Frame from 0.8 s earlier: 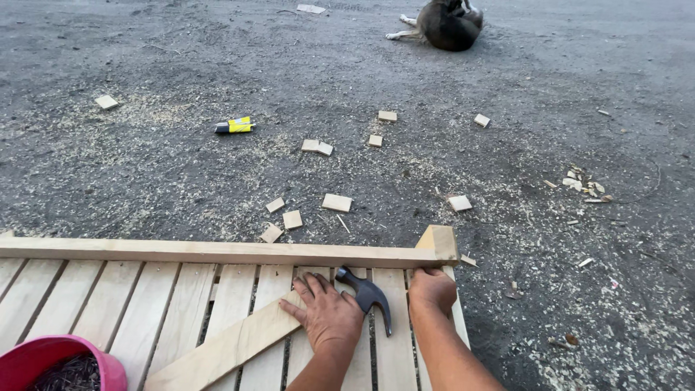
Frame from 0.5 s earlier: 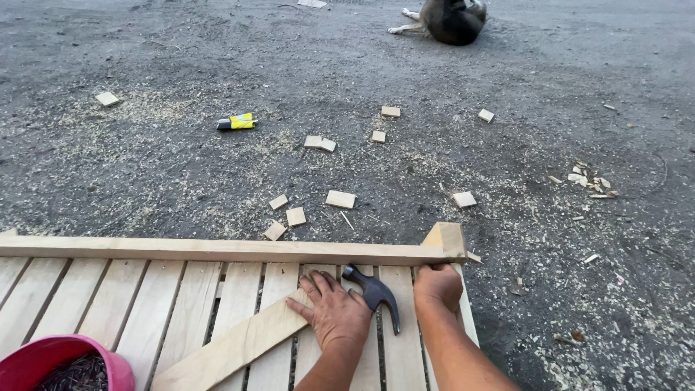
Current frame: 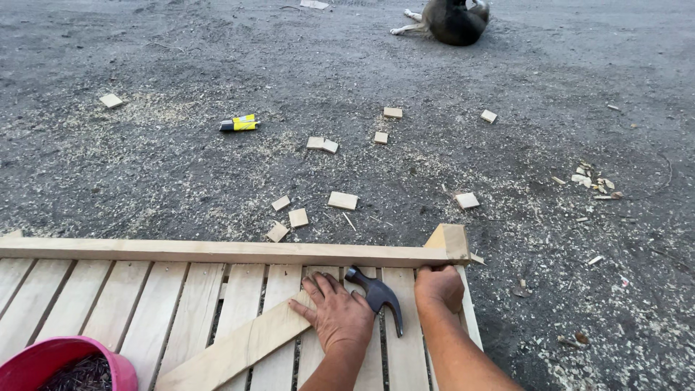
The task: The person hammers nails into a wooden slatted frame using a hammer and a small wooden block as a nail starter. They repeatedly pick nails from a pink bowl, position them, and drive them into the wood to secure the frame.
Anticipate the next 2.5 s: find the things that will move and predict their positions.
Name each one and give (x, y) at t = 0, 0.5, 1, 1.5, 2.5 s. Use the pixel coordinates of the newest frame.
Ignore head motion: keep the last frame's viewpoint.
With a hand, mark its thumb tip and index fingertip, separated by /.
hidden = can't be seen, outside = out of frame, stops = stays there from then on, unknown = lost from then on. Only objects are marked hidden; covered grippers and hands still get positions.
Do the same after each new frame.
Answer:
right hand: (425, 262)/(432, 272) (431, 276)/(434, 279) (428, 267)/(430, 269) stops

